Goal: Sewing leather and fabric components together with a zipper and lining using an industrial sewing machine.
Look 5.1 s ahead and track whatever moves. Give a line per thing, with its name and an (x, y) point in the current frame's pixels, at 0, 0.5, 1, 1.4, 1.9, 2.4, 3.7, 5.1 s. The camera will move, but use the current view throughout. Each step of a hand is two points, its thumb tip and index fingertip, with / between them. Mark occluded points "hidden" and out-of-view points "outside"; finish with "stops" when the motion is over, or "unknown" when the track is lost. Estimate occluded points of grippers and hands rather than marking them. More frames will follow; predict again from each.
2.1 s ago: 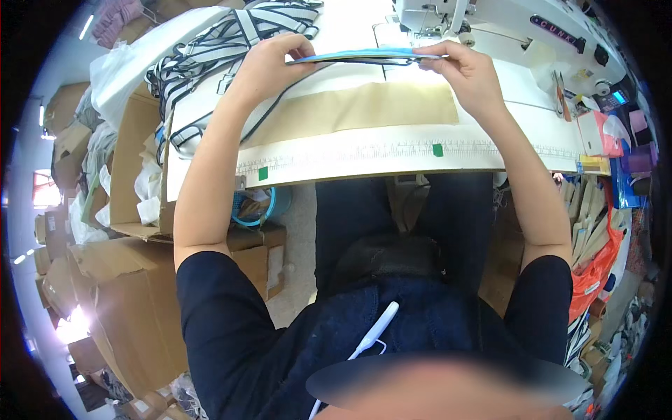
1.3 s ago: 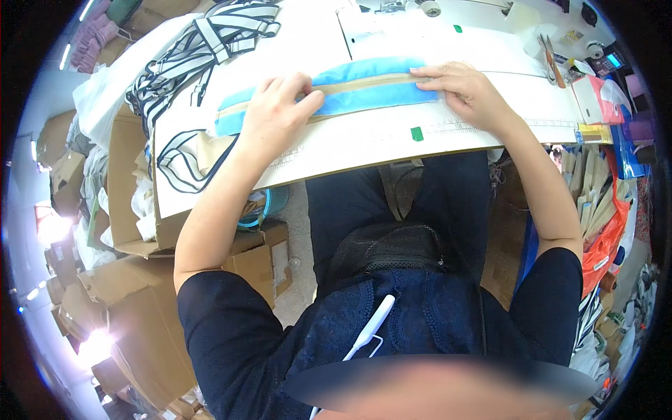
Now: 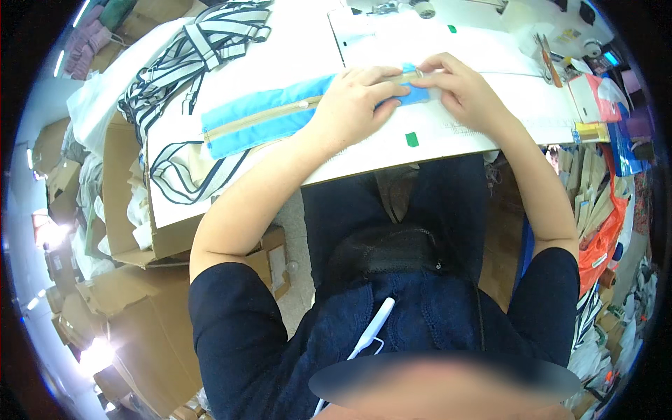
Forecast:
blue zipper panel: (310, 104) (287, 77) (288, 77) (292, 76) (293, 76) (290, 78) (289, 69) (282, 71)
blue lining strip: hidden hidden hidden hidden hidden hidden (542, 298) (508, 282)
beige leather strip: (197, 163) (198, 137) (198, 130) (202, 132) (203, 135) (199, 142) stops
left hand: (393, 102)/(403, 91) (368, 81)/(378, 71) (374, 81)/(377, 72) (374, 80)/(378, 70) (374, 70)/(379, 65) (379, 79)/(379, 69) (358, 51)/(364, 40) (398, 100)/(419, 88)
right hand: (443, 90)/(415, 83) (430, 73)/(397, 69) (433, 82)/(416, 81) (432, 82)/(419, 82) (408, 79)/(405, 72) (412, 83)/(406, 80) (579, 225)/(582, 217) (511, 282)/(519, 260)

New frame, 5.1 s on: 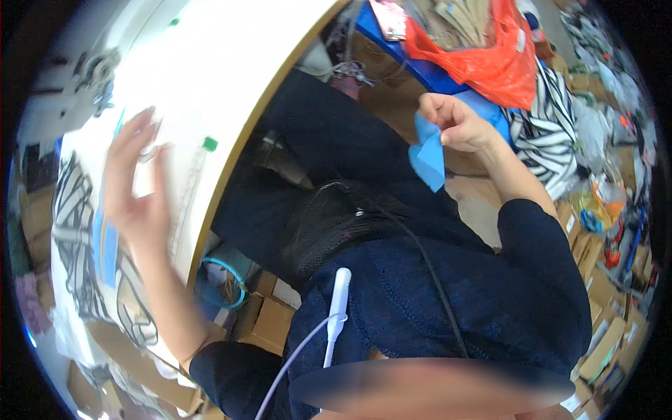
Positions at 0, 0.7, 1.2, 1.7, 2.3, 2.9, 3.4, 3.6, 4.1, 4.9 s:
blue zipper panel: (103, 236) (103, 236) (103, 236) (103, 236) (103, 236) (103, 236) (99, 188) (108, 150) (93, 219) (98, 219)
blue lining strip: (428, 155) (205, 223) (134, 284) (176, 280) (108, 262) (102, 259) (103, 235) (95, 241) (109, 223) (107, 228)
left hand: (158, 145)/(154, 122) (225, 153)/(217, 154) (212, 302)/(207, 259) (257, 264)/(253, 236) (108, 328)/(105, 325) (140, 173)/(125, 160) (109, 163)/(108, 153) (120, 137)/(117, 127) (142, 142)/(142, 136) (149, 145)/(147, 143)
right hand: (441, 145)/(432, 116) (257, 196)/(200, 109) (232, 47)/(246, 26) (207, 183)/(206, 158) (148, 112)/(159, 100) (142, 85)/(146, 80) (170, 72)/(161, 98) (175, 76)/(160, 99) (183, 81)/(168, 105) (179, 89)/(163, 107)

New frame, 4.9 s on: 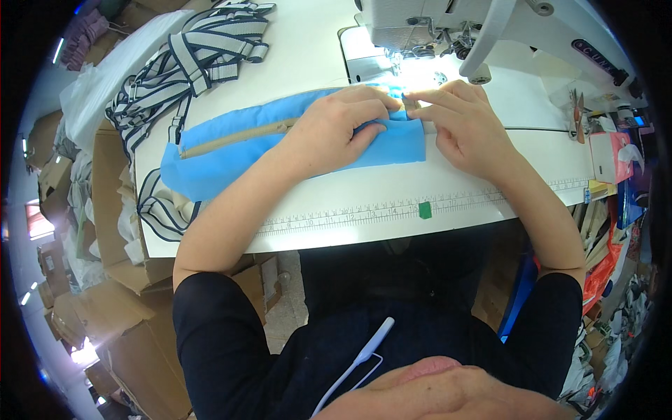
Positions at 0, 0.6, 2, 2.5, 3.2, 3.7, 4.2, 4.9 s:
blue zipper panel: (286, 126) (215, 129) (408, 125) (408, 125) (406, 128) (408, 126) (401, 119) (401, 122)
blue lining strip: (289, 150) (293, 140) (276, 124) (276, 123) (274, 124) (273, 123) (268, 114) (270, 112)
left hand: (379, 126)/(380, 123) (369, 100)/(372, 96) (391, 119)/(397, 104) (393, 117)/(400, 99) (391, 123)/(398, 101) (392, 120)/(398, 98) (392, 109)/(392, 90) (392, 105)/(391, 86)
right hand: (441, 124)/(418, 117) (443, 124)/(422, 119) (446, 127)/(420, 122) (446, 128)/(422, 122) (446, 127)/(418, 119) (449, 123)/(419, 116) (447, 111)/(416, 107) (448, 108)/(415, 102)

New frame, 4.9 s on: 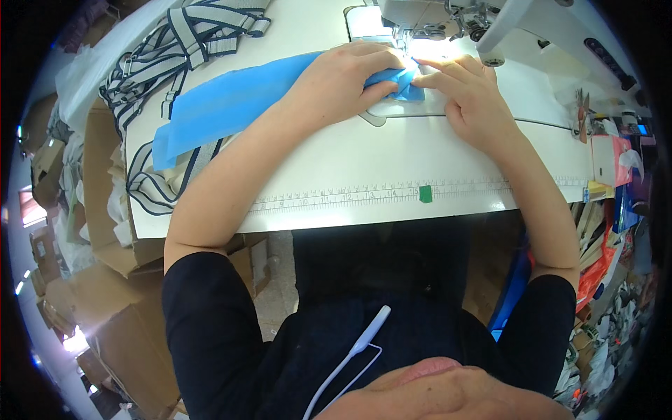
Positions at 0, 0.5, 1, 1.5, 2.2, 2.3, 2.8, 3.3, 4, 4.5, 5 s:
blue zipper panel: (410, 94) (408, 89) (409, 91) (407, 88) (408, 85) (409, 85) (407, 78) (410, 75) (403, 63) stops
left hand: (395, 85)/(395, 66) (393, 86)/(397, 73) (393, 96)/(398, 82) (393, 97)/(397, 84) (393, 87)/(396, 82) (397, 85)/(396, 80) (395, 75)/(394, 71) (396, 78)/(394, 74) (396, 67)/(390, 59) stops
right hand: (451, 94)/(419, 84) (457, 91)/(429, 88) (460, 91)/(419, 88) (456, 96)/(418, 92) (447, 106)/(422, 95) (448, 103)/(423, 91) (442, 101)/(418, 86) (448, 103)/(422, 87) (449, 85)/(417, 74) (457, 81)/(419, 71) (448, 84)/(422, 74)

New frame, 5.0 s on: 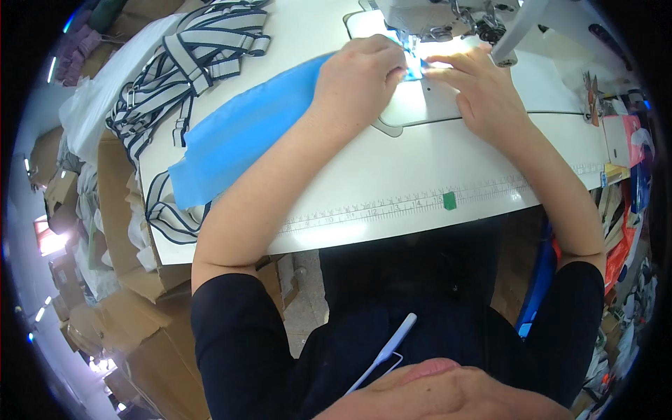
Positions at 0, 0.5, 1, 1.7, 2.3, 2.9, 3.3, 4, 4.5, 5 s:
blue zipper panel: (413, 67) hidden hidden (264, 187) (264, 187) (266, 117) (277, 120) (242, 159) (312, 130) (396, 143)
blue lining strip: (268, 110) (258, 101) (253, 107) (252, 165) (252, 165) (264, 91) (255, 118) (217, 165) (288, 144) (295, 171)
beige leather strip: hidden hidden hidden (191, 247) (191, 247) hidden hidden hidden hidden (469, 152)
gray and navy striped strap: (170, 218) (170, 218) (170, 218) (170, 218) (170, 218) (170, 218) (170, 218) (215, 247) (444, 188) (506, 220)
left hand: (398, 70)/(397, 65) (382, 50)/(380, 47) (382, 50)/(379, 44) (470, 367)/(502, 343) outside/(501, 402) (253, 83)/(247, 65) (260, 126)/(248, 87) (198, 71)/(211, 56) (217, 119)/(208, 122) (424, 197)/(413, 151)
right hand: (457, 81)/(430, 74) (455, 80)/(422, 57) (455, 75)/(429, 56) (458, 71)/(446, 65) (447, 75)/(445, 71) (448, 69)/(438, 63) (450, 64)/(442, 59) (331, 216)/(301, 137) (411, 148)/(370, 88) (440, 107)/(412, 75)

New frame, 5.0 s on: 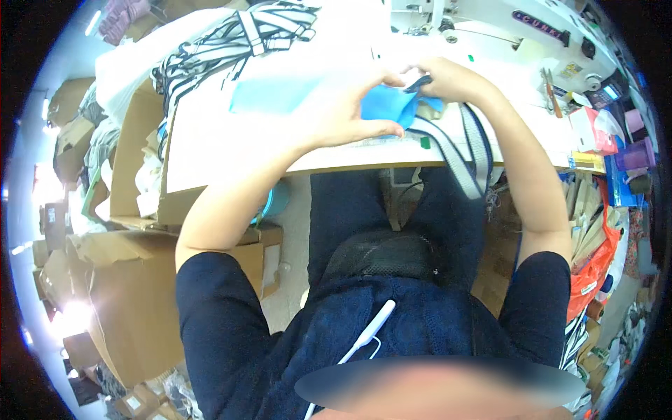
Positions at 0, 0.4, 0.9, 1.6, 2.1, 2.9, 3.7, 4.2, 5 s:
blue zipper panel: (383, 108) (362, 107) (342, 117) (358, 108) (364, 109) (337, 91) (304, 84) (332, 118) (318, 111)
blue lining strip: (315, 97) (305, 106) (320, 114) (299, 111) (291, 111) (283, 97) (277, 90) (302, 106) (284, 104)
beige leather strip: (430, 106) (419, 96) (405, 84) (405, 84) (405, 84) (405, 84) (354, 98) (385, 93) (354, 87)
gray and navy striped strap: (462, 152) (427, 134) (462, 108) (450, 95) (455, 97) (441, 86) (333, 61) (315, 57) (315, 57)
left hand: (397, 127)/(392, 103) (377, 102)/(364, 84) (343, 106)/(340, 99) (347, 84)/(358, 76) (347, 86)/(355, 79) (333, 68)/(341, 61) (294, 51)/(297, 43) (340, 99)/(352, 84) (314, 99)/(319, 83)
right hand: (419, 94)/(401, 72) (418, 178)/(425, 107) (497, 138)/(481, 97) (499, 128)/(496, 93) (508, 128)/(514, 111) (494, 113)/(496, 86) (439, 90)/(427, 70) (453, 104)/(429, 94) (425, 98)/(401, 98)

